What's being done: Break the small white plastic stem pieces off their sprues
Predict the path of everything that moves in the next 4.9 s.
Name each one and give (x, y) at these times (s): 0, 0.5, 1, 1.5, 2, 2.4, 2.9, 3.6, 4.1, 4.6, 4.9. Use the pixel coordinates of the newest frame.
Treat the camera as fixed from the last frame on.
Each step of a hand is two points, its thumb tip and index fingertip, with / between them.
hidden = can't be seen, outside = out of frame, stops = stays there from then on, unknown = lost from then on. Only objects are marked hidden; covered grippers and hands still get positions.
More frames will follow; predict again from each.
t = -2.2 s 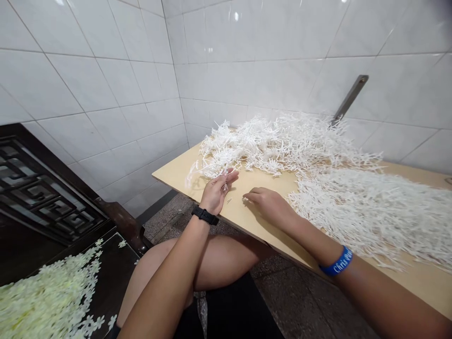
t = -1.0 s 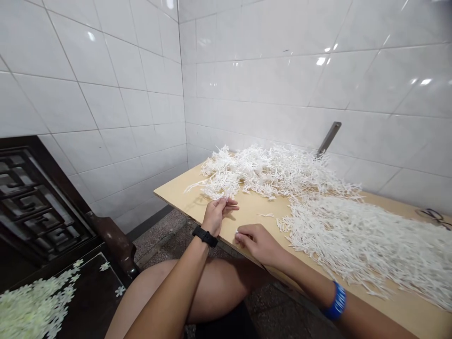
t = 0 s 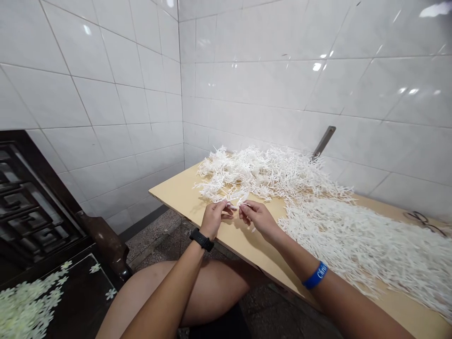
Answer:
branched white plastic sprue: (225, 196) (220, 199) (221, 198) (220, 198) (230, 203) (229, 204) (224, 201) (221, 200) (216, 198) (225, 204) (226, 202)
left hand: (229, 200)/(234, 208) (234, 201)/(234, 210) (235, 201)/(239, 202) (232, 200)/(234, 204) (239, 209)/(239, 218) (238, 207)/(235, 217) (230, 199)/(233, 207) (233, 203)/(240, 202) (229, 202)/(228, 212) (238, 212)/(230, 221) (236, 207)/(232, 219)
right hand: (240, 205)/(241, 216) (238, 216)/(248, 231) (261, 212)/(255, 212) (253, 226)/(247, 232) (249, 192)/(246, 211) (243, 208)/(246, 220) (235, 220)/(243, 235) (231, 207)/(234, 221) (270, 221)/(253, 216) (239, 206)/(244, 218) (242, 208)/(248, 220)

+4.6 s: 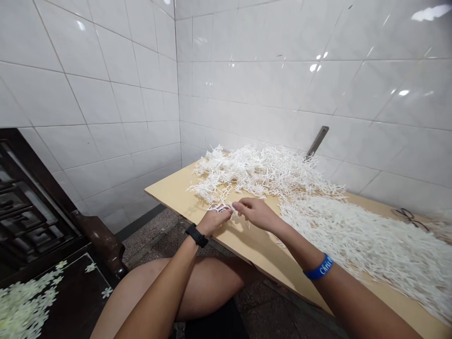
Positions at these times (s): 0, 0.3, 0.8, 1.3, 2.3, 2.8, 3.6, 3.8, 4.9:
branched white plastic sprue: (220, 202) (221, 200) (226, 201) (221, 196) (222, 204) (221, 200) (220, 194) (209, 192) (204, 190)
left hand: (232, 209)/(224, 219) (231, 205)/(227, 217) (231, 202)/(239, 205) (223, 196)/(233, 193) (221, 195)/(230, 202) (223, 195)/(230, 203) (224, 194)/(230, 202) (216, 190)/(225, 201) (201, 190)/(211, 191)
right hand: (234, 204)/(239, 215) (236, 206)/(242, 217) (230, 209)/(237, 222) (261, 215)/(254, 218) (224, 217)/(233, 226) (235, 218)/(235, 227) (224, 210)/(228, 224) (231, 220)/(234, 232) (217, 219)/(213, 206)

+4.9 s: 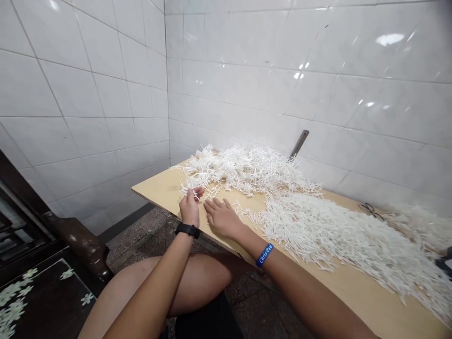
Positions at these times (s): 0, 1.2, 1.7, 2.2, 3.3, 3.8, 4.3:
branched white plastic sprue: (195, 188) (211, 189) (211, 192) (217, 197) (217, 204) (220, 220) (250, 221)
left hand: (192, 189)/(201, 190) (217, 199)/(215, 206) (220, 202)/(217, 207) (227, 205)/(224, 209) (203, 190)/(209, 194) (214, 179)/(216, 182) (238, 174)/(242, 180)
right hand: (207, 216)/(204, 204) (258, 255)/(245, 234) (250, 251)/(239, 231) (241, 218)/(233, 210) (222, 222)/(222, 216) (232, 245)/(224, 256) (267, 235)/(259, 240)

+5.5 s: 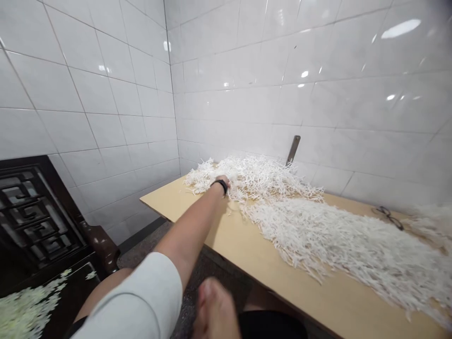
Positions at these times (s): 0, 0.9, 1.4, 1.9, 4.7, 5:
branched white plastic sprue: hidden (236, 189) (211, 305) hidden hidden hidden
right hand: (225, 265)/(219, 287) (243, 180)/(243, 184) (225, 255)/(219, 279) (267, 154)/(275, 144) (266, 209)/(260, 210) (262, 167)/(258, 147)

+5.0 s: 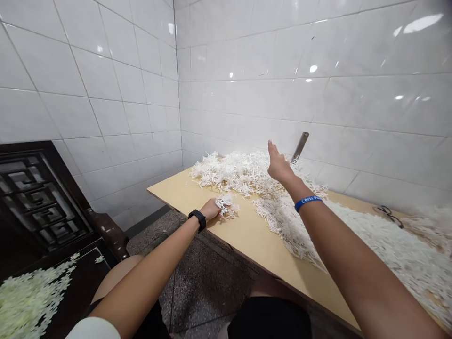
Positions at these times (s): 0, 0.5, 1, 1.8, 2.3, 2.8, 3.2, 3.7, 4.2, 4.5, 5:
small clump of white plastic stems: (225, 204) (217, 199) (217, 205) stops
small tangled sprig of white plastic stems: hidden (235, 214) (246, 219) (265, 232) (271, 227) (273, 231) (273, 225) (269, 226) (273, 233) (274, 230) (269, 227)
left hand: (229, 209)/(227, 210) (222, 204)/(222, 207) (215, 202)/(216, 201) (258, 225)/(254, 229) (256, 223)/(259, 222) (250, 215)/(252, 222) (261, 221)/(267, 220) (265, 220)/(271, 221) (256, 217)/(260, 221) (264, 219)/(269, 231) (265, 220)/(270, 229)
right hand: (272, 163)/(269, 143) (234, 220)/(233, 210) (250, 210)/(248, 218) (260, 228)/(269, 250) (268, 222)/(265, 235) (267, 228)/(271, 245) (270, 222)/(267, 227) (265, 225)/(265, 233) (264, 230)/(268, 249) (264, 225)/(267, 243) (263, 227)/(269, 243)

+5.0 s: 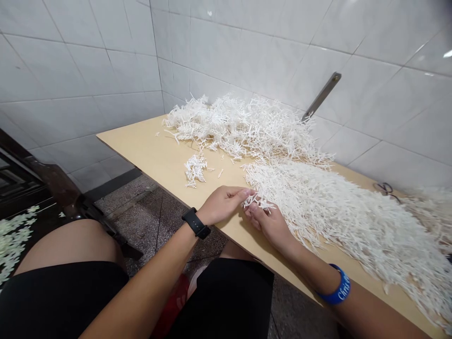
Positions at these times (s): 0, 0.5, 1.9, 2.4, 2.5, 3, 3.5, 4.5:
small tangled sprig of white plastic stems: (257, 202) (264, 205) (262, 211) (257, 205) (255, 201) (258, 197) (261, 195) (253, 215)
left hand: (253, 192)/(257, 203) (245, 188)/(249, 192) (247, 191)/(253, 193) (254, 199)/(254, 196) (252, 197)/(251, 195) (253, 200)/(253, 200) (253, 194)/(255, 196) (237, 174)/(245, 188)
right hand: (249, 201)/(252, 220) (254, 198)/(252, 219) (248, 206)/(253, 230) (248, 205)/(254, 231) (252, 200)/(252, 224) (256, 197)/(257, 201) (260, 200)/(258, 197) (246, 210)/(248, 228)

